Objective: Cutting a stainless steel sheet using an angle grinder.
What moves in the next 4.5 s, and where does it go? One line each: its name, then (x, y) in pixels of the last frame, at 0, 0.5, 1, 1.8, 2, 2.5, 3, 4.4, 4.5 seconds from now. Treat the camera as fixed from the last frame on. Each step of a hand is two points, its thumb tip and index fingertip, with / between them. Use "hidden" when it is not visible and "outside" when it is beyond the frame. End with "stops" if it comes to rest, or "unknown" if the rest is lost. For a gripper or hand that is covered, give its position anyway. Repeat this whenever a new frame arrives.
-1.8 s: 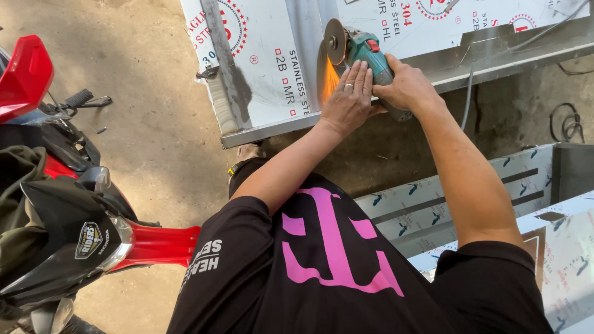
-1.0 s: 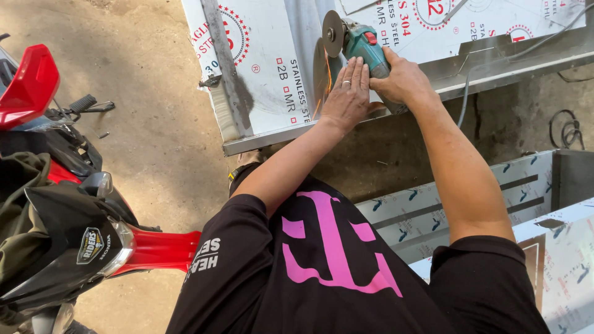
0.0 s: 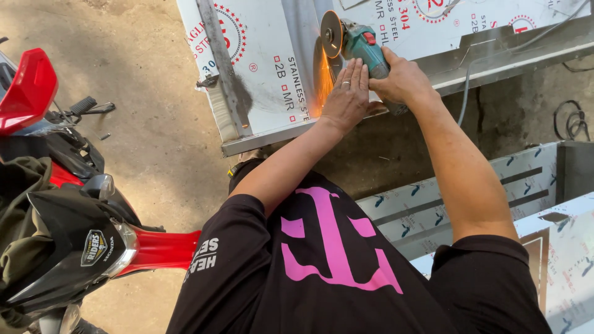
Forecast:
teal angle grinder: (365, 49) (366, 46) (367, 46) (365, 46) (365, 47) (366, 43) (364, 43) (363, 25) (363, 22)
left hand: (383, 103)/(362, 64) (382, 102)/(361, 62) (379, 98)/(362, 63) (385, 106)/(360, 64) (384, 105)/(361, 64) (382, 102)/(361, 61) (384, 100)/(360, 61) (384, 108)/(364, 73) (383, 110)/(363, 76)
right hand: (369, 84)/(387, 45) (367, 79)/(386, 42) (367, 79)/(386, 42) (366, 81)/(385, 42) (367, 82)/(386, 43) (367, 78)/(386, 39) (366, 76)/(385, 37) (365, 62)/(385, 18) (364, 59)/(385, 17)

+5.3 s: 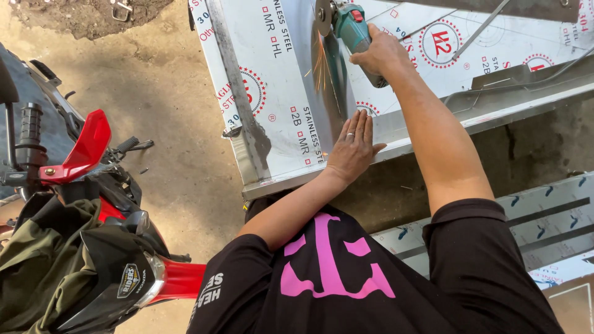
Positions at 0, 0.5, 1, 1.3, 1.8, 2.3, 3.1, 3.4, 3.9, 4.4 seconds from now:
teal angle grinder: (353, 29) (345, 14) (350, 36) (356, 58) (364, 89) (362, 91) (358, 85) (355, 86) (355, 83) (352, 81)
left hand: (383, 144)/(366, 116) (381, 144)/(364, 116) (379, 139)/(361, 111) (379, 138)/(358, 112) (382, 141)/(359, 111) (380, 143)/(358, 112) (381, 145)/(353, 105) stops
right hand: (353, 61)/(370, 28) (345, 45)/(362, 14) (350, 68)/(369, 32) (359, 91)/(378, 52) (366, 119)/(385, 83) (362, 121)/(382, 85) (359, 113)/(378, 78) (360, 110)/(375, 79) stops

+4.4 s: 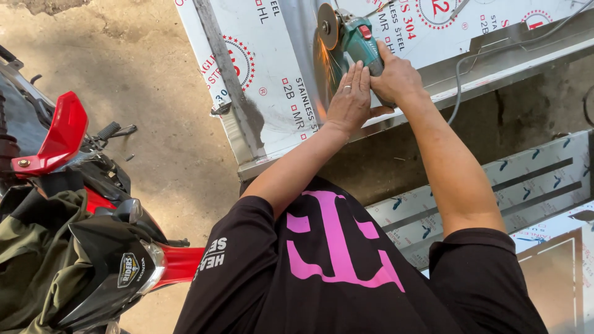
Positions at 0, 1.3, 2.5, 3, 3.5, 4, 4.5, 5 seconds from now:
teal angle grinder: (360, 44) (359, 39) (359, 37) (318, 29) (360, 29) (356, 27) stops
left hand: (392, 112)/(362, 67) (388, 107)/(360, 61) (385, 104)/(359, 58) (355, 92)/(326, 54) (381, 95)/(357, 52) (382, 94)/(357, 49) stops
right hand: (366, 74)/(381, 38) (363, 68)/(379, 33) (364, 64)/(379, 31) (330, 59)/(336, 23) (363, 60)/(379, 25) (360, 55)/(376, 21) stops

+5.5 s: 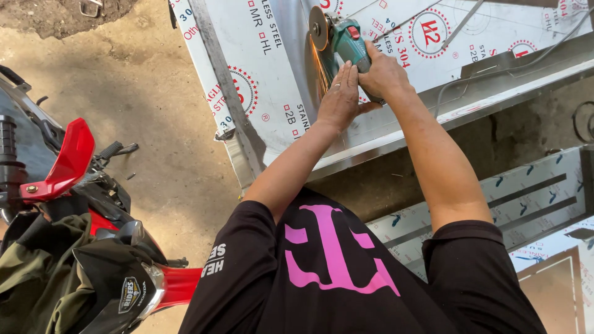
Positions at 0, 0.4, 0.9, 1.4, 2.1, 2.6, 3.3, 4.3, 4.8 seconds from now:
teal angle grinder: (350, 45) (350, 44) (348, 43) (347, 40) (346, 38) (345, 37) stops
right hand: (354, 72)/(369, 39) (354, 70)/(370, 37) (353, 69)/(368, 36) (352, 67)/(367, 33) (351, 67)/(365, 32) (348, 66)/(365, 32) (349, 64)/(364, 30) stops

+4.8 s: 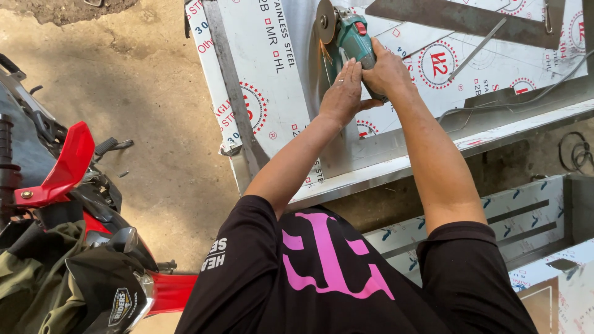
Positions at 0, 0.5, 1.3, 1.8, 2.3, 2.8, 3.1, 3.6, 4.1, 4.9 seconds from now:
teal angle grinder: (355, 40) (355, 39) (356, 39) (354, 39) (356, 46) (403, 78) (399, 113) (384, 116) (380, 116) (377, 114)
left hand: (380, 106)/(357, 62) (379, 105)/(357, 61) (379, 104)/(357, 60) (379, 104)/(357, 61) (377, 111)/(356, 67) (381, 111)/(364, 88) (427, 180)/(406, 132) (422, 181)/(393, 128) (419, 182)/(391, 129) (407, 177)/(378, 125)
right hand: (360, 67)/(374, 35) (359, 68)/(374, 35) (360, 66)/(376, 33) (359, 66)/(374, 36) (359, 72)/(374, 42) (399, 108)/(426, 70) (407, 141)/(419, 107) (397, 143)/(402, 111) (394, 143)/(398, 112) (383, 140)/(393, 108)

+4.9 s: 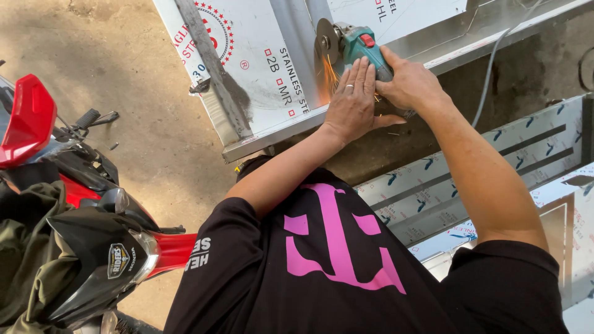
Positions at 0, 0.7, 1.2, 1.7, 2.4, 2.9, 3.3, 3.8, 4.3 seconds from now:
teal angle grinder: (364, 52) (362, 51) (368, 52) (367, 54) (366, 56) (366, 56) (367, 57) (366, 54) (385, 54)
left hand: (401, 122)/(366, 64) (397, 120)/(366, 65) (411, 131)/(376, 66) (409, 132)/(375, 68) (408, 130)/(375, 68) (411, 127)/(375, 68) (411, 125)/(375, 66) (407, 120)/(373, 65) (411, 143)/(391, 80)
right hand: (373, 83)/(384, 44) (374, 83)/(385, 44) (381, 86)/(390, 47) (382, 87)/(389, 48) (382, 87)/(389, 50) (382, 87)/(389, 51) (380, 85)/(387, 51) (374, 83)/(387, 47) (397, 88)/(411, 49)

